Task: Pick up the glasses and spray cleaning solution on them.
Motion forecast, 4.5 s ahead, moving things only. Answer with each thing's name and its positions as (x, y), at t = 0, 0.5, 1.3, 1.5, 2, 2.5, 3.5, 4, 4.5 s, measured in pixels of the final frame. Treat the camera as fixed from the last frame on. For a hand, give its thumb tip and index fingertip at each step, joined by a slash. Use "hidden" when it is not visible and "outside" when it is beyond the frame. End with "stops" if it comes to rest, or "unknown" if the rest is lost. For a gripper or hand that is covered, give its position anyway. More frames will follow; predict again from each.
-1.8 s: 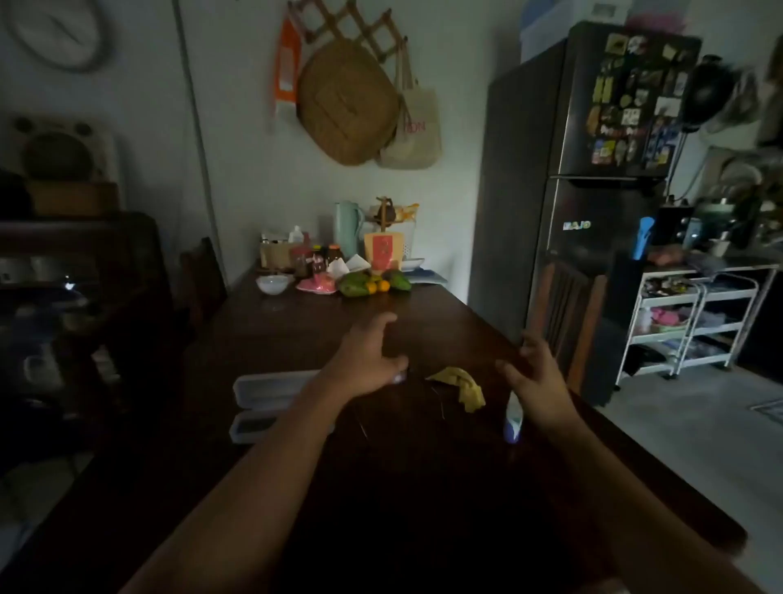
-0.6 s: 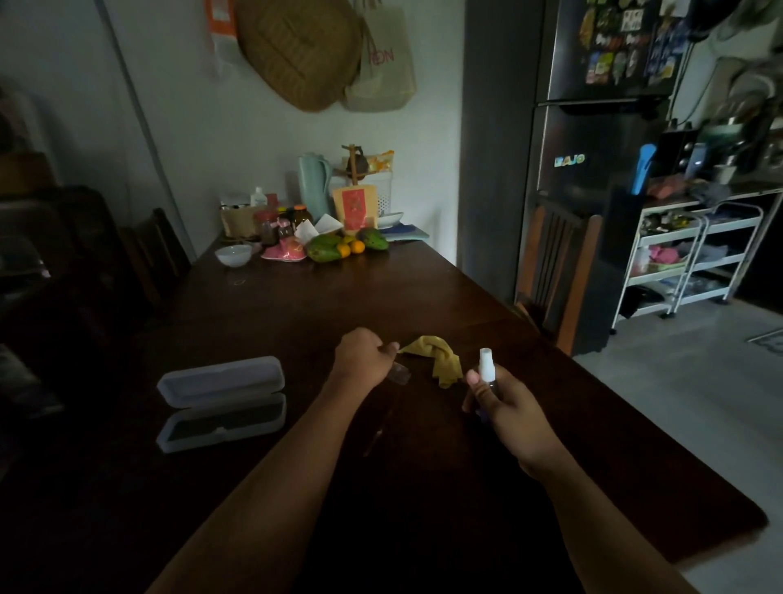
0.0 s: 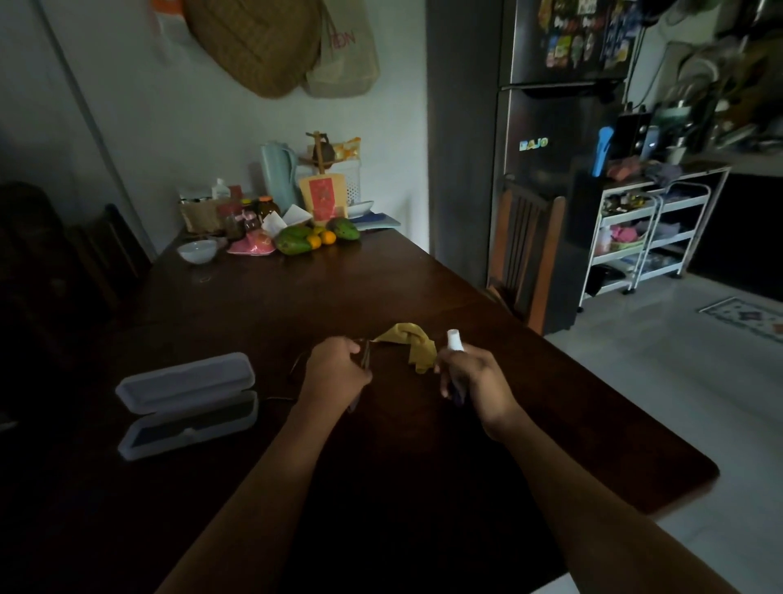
dark-framed eyeglasses: (363, 372) (359, 349) (368, 356) (368, 356) (365, 354) (368, 358) (369, 360) (357, 350) (351, 347)
small white and purple spray bottle: (456, 364) (424, 361) (413, 360) (413, 360) (409, 368) (402, 369) (406, 369) (412, 381) (396, 373)
left hand: (368, 372)/(358, 344) (360, 358)/(360, 338) (368, 361)/(373, 343) (369, 359)/(372, 341) (369, 357)/(369, 336) (369, 359)/(372, 344) (372, 361)/(376, 347) (364, 351)/(362, 336) (357, 348)/(355, 332)
right hand: (443, 347)/(435, 371) (418, 320)/(410, 368) (405, 334)/(416, 362) (407, 336)/(414, 370) (395, 343)/(401, 388) (386, 342)/(403, 377) (395, 350)/(405, 381) (389, 347)/(388, 379) (385, 339)/(395, 386)

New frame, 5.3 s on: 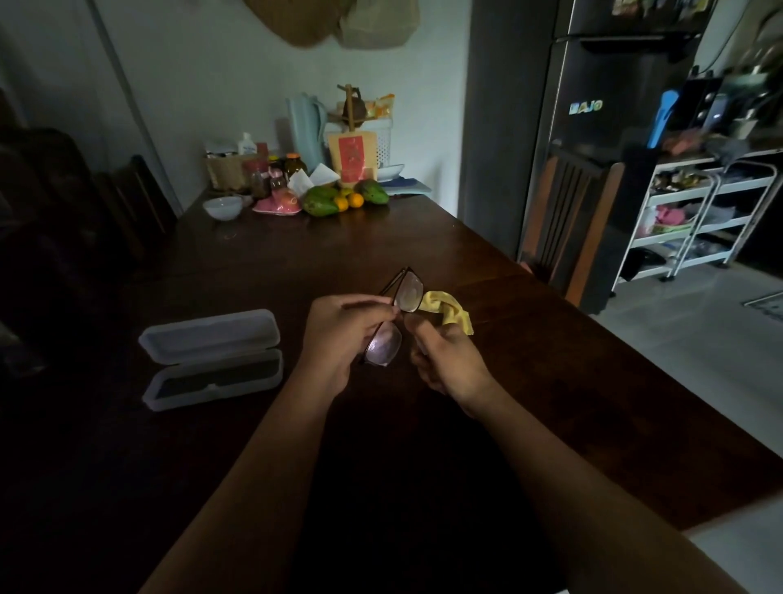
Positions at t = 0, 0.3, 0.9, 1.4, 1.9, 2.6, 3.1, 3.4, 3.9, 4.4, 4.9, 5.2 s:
dark-framed eyeglasses: (396, 315) (396, 315) (378, 344) (330, 345) (310, 360) (385, 321) (428, 295) (436, 300) (427, 299) (422, 298) (435, 298) (435, 298)
small white and purple spray bottle: (420, 349) (417, 351) (436, 340) (444, 333) (453, 331) (451, 331) (475, 319) (475, 318) (473, 319) (464, 322) (442, 339) (442, 339)
left hand: (395, 313)/(396, 302) (395, 315)/(394, 304) (372, 349)/(378, 339) (422, 335)/(412, 332) (393, 335)/(402, 329) (367, 303)/(371, 286) (393, 307)/(395, 292) (396, 314)/(399, 303) (386, 312)/(390, 301) (384, 313)/(388, 300) (393, 320)/(395, 308) (393, 318)/(393, 305)
right hand: (405, 312)/(422, 361) (396, 309)/(417, 362) (422, 307)/(444, 350) (433, 299)/(434, 342) (442, 294)/(441, 346) (443, 296)/(453, 341) (477, 283)/(471, 326) (477, 285)/(475, 328) (478, 287)/(480, 326) (461, 286)/(467, 334) (433, 304)/(435, 346) (434, 303)/(437, 345)

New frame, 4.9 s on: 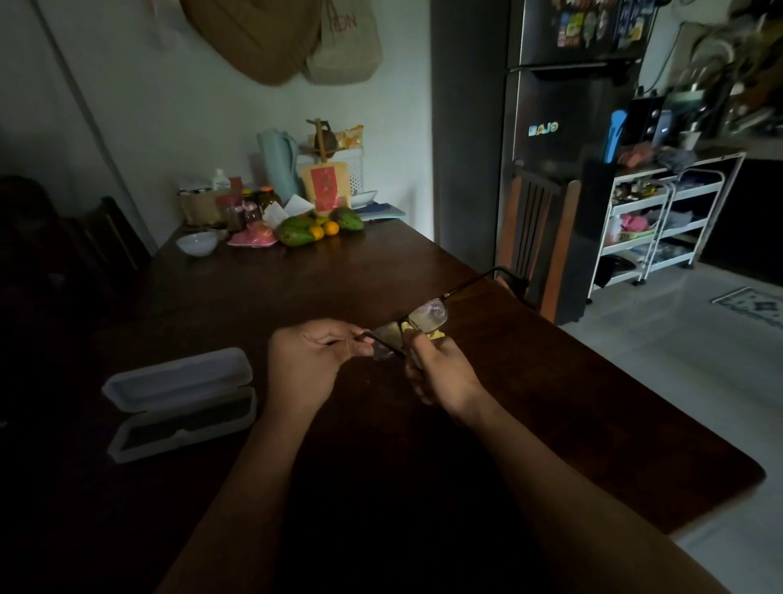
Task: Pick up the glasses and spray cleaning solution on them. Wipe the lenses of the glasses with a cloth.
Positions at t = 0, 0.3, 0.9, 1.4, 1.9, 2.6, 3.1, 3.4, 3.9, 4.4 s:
dark-framed eyeglasses: (406, 323) (406, 324) (406, 325) (360, 304) (324, 353) (306, 369) (304, 372) (306, 380) (315, 383) (326, 379)
small white and purple spray bottle: (417, 364) (417, 363) (424, 358) (430, 353) (462, 330) (471, 324) stops
yellow cleaning cloth: (423, 332) (423, 332) (423, 332) (423, 332) (423, 332) (423, 332) (423, 332) (341, 343) (324, 352) (89, 371)
left hand: (367, 348)/(367, 337) (367, 347)/(365, 334) (369, 348)/(367, 336) (323, 337)/(323, 326) (277, 384)/(288, 376) (264, 389)/(275, 383) (254, 393)/(273, 389) (262, 405)/(276, 412) (266, 419)/(298, 406) (322, 382)/(326, 366)
right hand: (405, 330)/(410, 371) (407, 329)/(412, 370) (409, 327)/(414, 369) (414, 346)/(411, 358) (445, 325)/(444, 319) (445, 352)/(482, 306) (406, 363)/(406, 323) (392, 346)/(408, 315) (409, 340)/(399, 336) (350, 338)/(346, 326)

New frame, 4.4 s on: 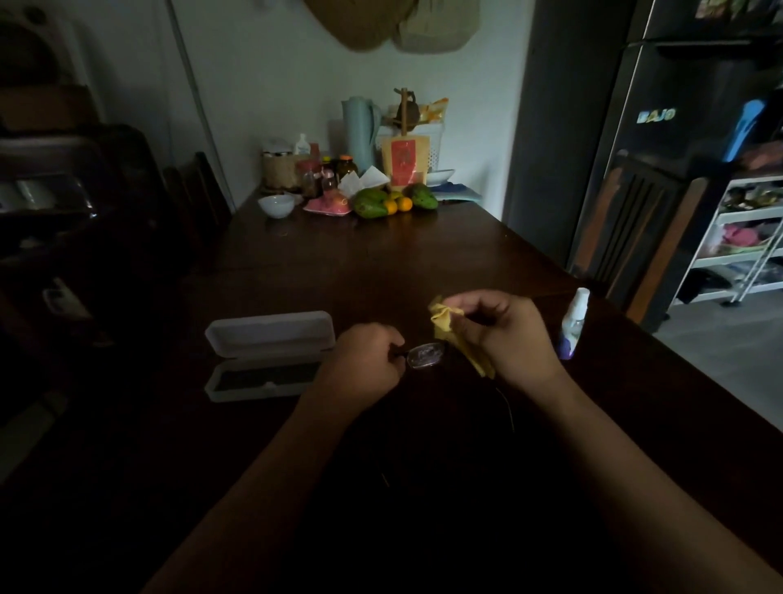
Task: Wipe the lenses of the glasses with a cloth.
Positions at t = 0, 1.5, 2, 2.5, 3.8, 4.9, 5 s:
dark-framed eyeglasses: (406, 356) (384, 335) (378, 340) (373, 340) (378, 332) (370, 311) (376, 309)
yellow cleaning cloth: (455, 333) (426, 336) (393, 334) (407, 339) (391, 345) (379, 334) (385, 331)
left hand: (402, 359)/(406, 343) (377, 341)/(384, 342) (363, 350)/(375, 346) (370, 339)/(380, 341) (374, 330)/(375, 335) (367, 313)/(366, 309) (370, 311)/(369, 305)
right hand: (444, 320)/(443, 306) (430, 323)/(421, 309) (415, 342)/(395, 319) (425, 341)/(396, 312) (422, 353)/(399, 311) (416, 350)/(393, 300) (419, 342)/(404, 291)

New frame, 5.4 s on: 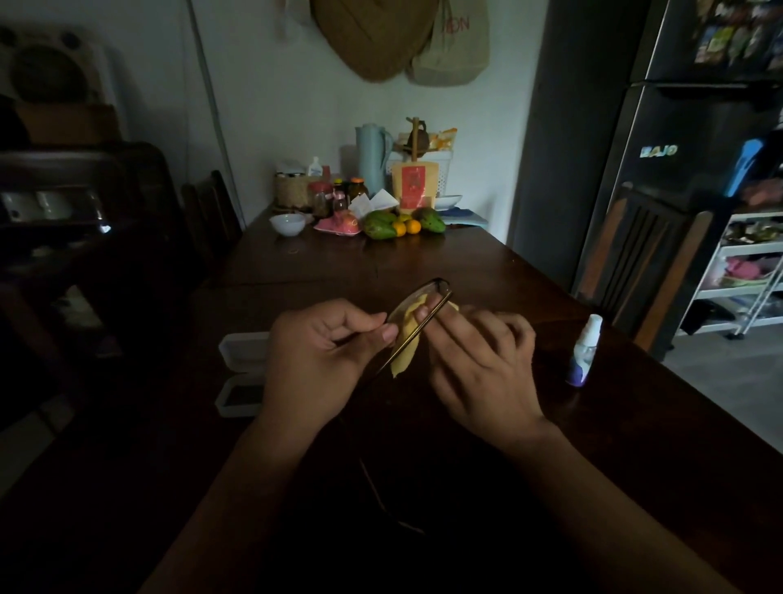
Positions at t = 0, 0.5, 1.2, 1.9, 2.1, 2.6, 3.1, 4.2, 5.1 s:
dark-framed eyeglasses: (399, 322) (400, 324) (393, 335) (383, 341) (393, 349) (394, 355) (405, 347) (385, 334) (378, 338)
yellow cleaning cloth: (409, 339) (406, 339) (445, 393) (466, 362) (455, 359) (422, 391) (431, 387) (383, 406) (361, 416)
left hand: (390, 330)/(391, 327) (393, 331)/(396, 335) (388, 341)/(395, 345) (381, 344)/(392, 315) (374, 341)/(391, 345) (376, 344)/(396, 338) (401, 339)/(416, 324) (379, 326)/(389, 324) (375, 332)/(377, 330)
right hand: (435, 358)/(429, 308) (428, 362)/(422, 315) (454, 355)/(423, 327) (479, 334)/(465, 319) (464, 334)/(453, 316) (423, 363)/(409, 342) (426, 357)/(417, 339) (386, 414)/(375, 360) (379, 417)/(363, 367)

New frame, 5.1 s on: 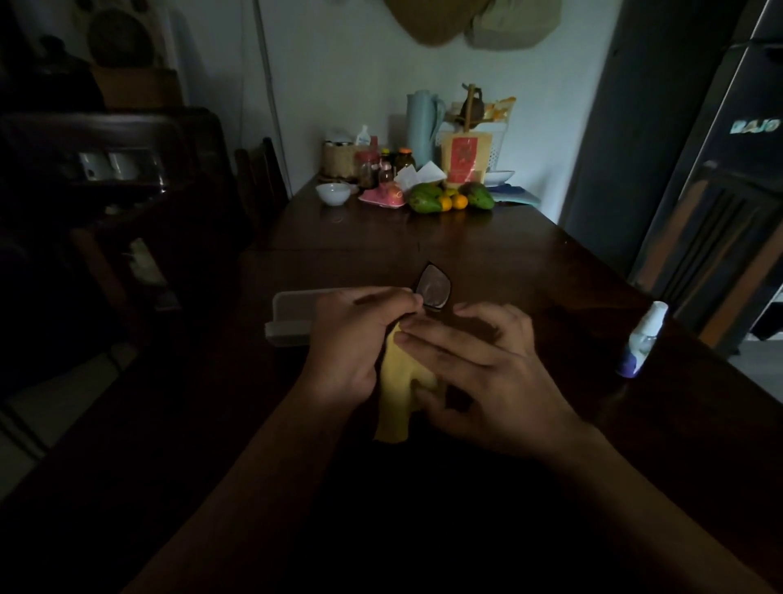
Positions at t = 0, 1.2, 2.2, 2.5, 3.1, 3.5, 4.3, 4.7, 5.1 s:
left hand: (418, 300)/(420, 298) (418, 296)/(415, 287) stops
right hand: (416, 383)/(404, 332) (415, 372)/(401, 327) (439, 354)/(420, 331) (424, 364)/(406, 340) (415, 365)/(399, 330) (420, 359)/(404, 334) (435, 360)/(417, 341) (422, 369)/(399, 347) (425, 363)/(396, 325)

